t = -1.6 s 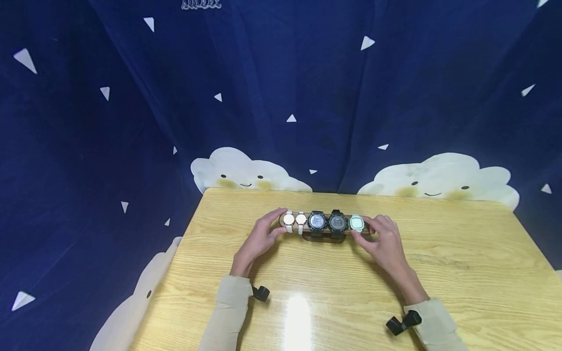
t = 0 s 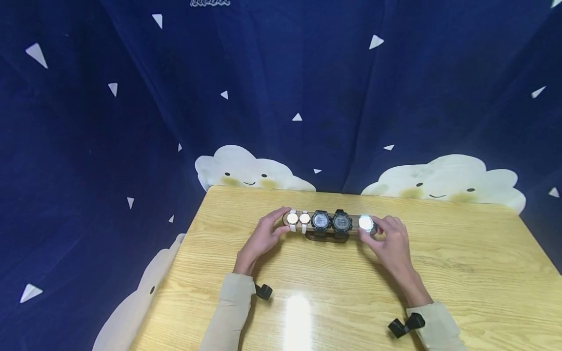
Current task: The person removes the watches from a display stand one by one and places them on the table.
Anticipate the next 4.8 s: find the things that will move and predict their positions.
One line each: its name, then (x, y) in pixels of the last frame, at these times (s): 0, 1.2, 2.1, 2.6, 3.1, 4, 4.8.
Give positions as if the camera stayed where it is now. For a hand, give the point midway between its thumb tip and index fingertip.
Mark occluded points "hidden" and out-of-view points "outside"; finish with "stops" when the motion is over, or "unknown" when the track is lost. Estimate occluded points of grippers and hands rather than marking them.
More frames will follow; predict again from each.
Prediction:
mint green digital watch: (366, 223) (372, 224) (389, 222) (402, 223) stops
right hand: (367, 225) (374, 225) (390, 222) (404, 221) stops

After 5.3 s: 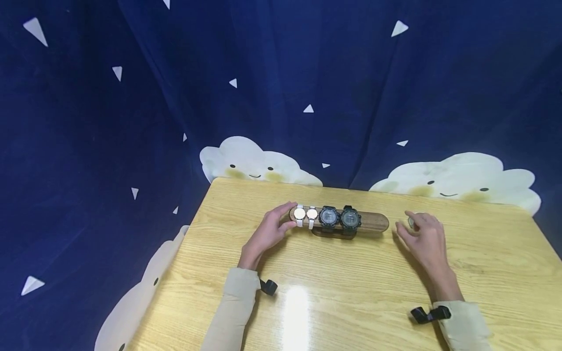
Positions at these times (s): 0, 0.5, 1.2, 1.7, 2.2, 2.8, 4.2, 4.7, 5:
right hand: (403, 219) (398, 220) (389, 220) (381, 221) (372, 220) (359, 222) stops

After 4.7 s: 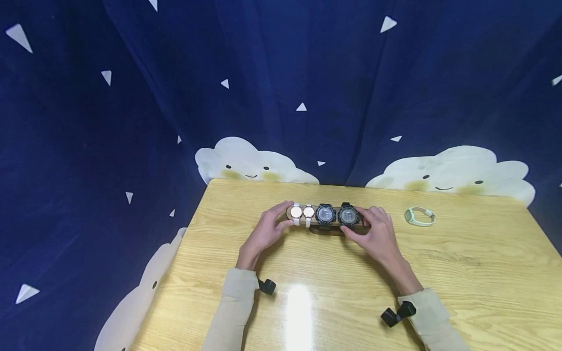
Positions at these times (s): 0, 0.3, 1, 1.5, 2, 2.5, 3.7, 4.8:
black sports watch with dark face: (349, 215) (351, 216) (360, 215) (367, 216) (373, 216) (375, 215) (390, 212) (412, 211)
right hand: (351, 220) (353, 219) (363, 219) (370, 219) (375, 219) (378, 218) (392, 214) (413, 214)

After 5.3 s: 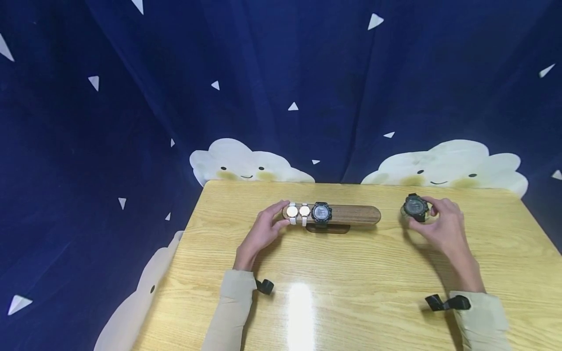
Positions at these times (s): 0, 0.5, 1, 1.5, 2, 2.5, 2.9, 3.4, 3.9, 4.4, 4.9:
black sports watch with dark face: (415, 207) (425, 208) (431, 210) (436, 212) (441, 214) (446, 216) (445, 217) (444, 218) (444, 218) (445, 218) (451, 219)
right hand: (417, 210) (427, 211) (434, 212) (438, 213) (443, 215) (448, 220) (448, 221) (448, 221) (448, 220) (449, 219) (432, 212)

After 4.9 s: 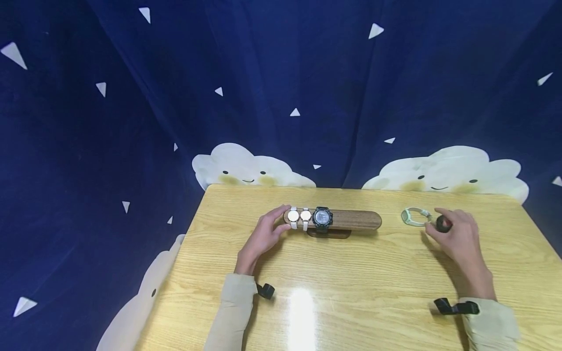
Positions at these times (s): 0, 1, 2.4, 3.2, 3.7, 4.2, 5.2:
right hand: (433, 218) (391, 221) (368, 220) stops

